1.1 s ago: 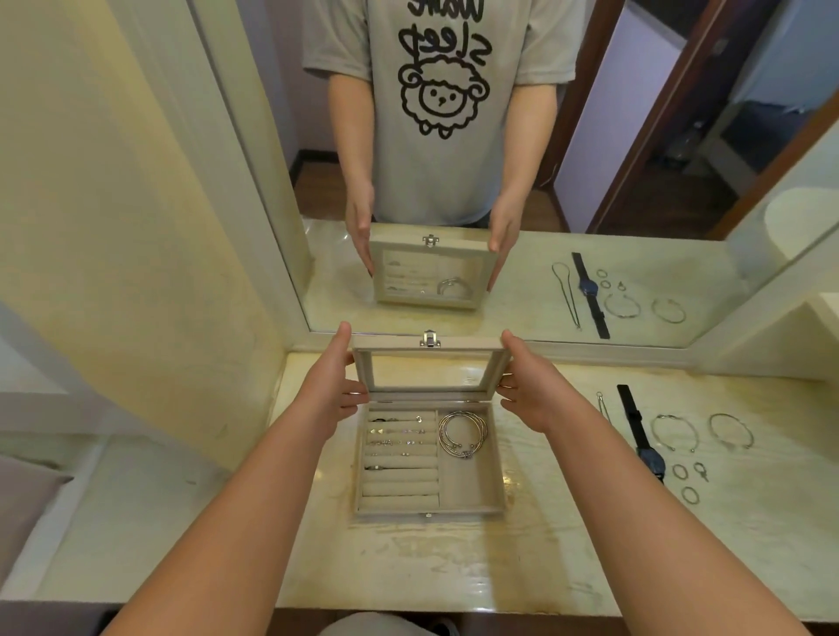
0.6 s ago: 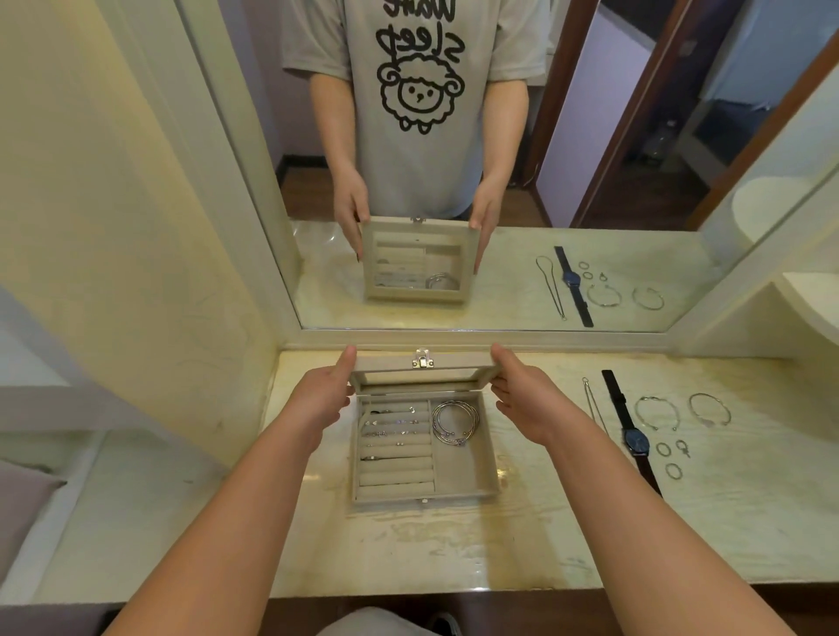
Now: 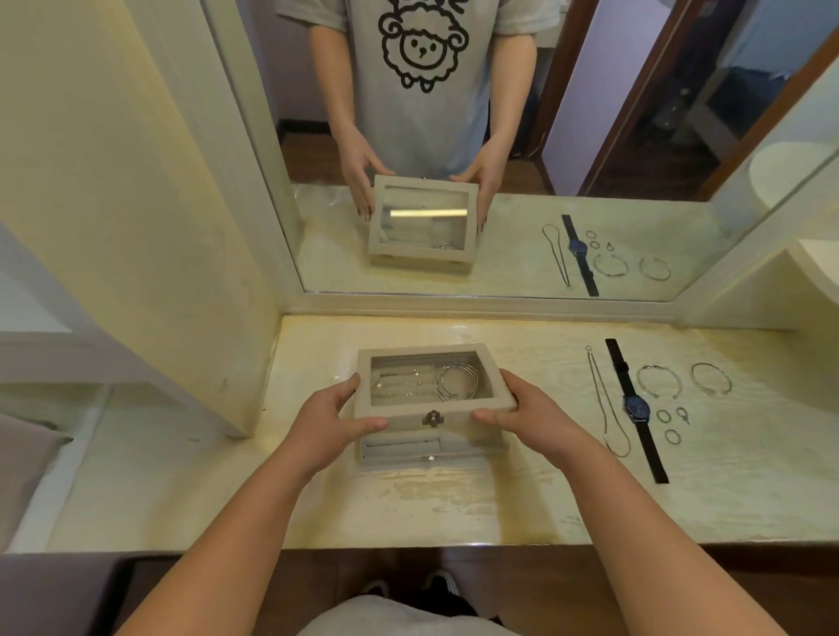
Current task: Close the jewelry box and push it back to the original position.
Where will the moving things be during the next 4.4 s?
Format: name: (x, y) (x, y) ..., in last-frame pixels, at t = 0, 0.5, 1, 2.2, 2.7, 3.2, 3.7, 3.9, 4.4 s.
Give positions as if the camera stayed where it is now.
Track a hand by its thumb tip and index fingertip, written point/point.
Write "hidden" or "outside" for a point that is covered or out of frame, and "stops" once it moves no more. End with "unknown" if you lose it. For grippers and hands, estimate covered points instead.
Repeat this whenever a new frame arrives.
beige jewelry box with glass lid: (430, 404) (426, 405) (411, 380) (410, 375) (411, 375) (409, 376) (379, 373) (360, 363) (327, 343)
left hand: (385, 424)/(356, 375) (389, 457)/(355, 390) (373, 422)/(348, 376) (366, 413)/(358, 386) (366, 411)/(359, 384) (364, 410)/(358, 397) (313, 419)/(317, 425) (306, 420)/(315, 417) (306, 405)/(303, 379)
right hand: (474, 414)/(475, 378) (462, 451)/(488, 387) (444, 423)/(467, 369) (411, 428)/(404, 433) (423, 432)/(418, 440) (470, 397)/(472, 384) (440, 397)/(437, 375) (420, 391)/(416, 369) (384, 381)/(375, 358)

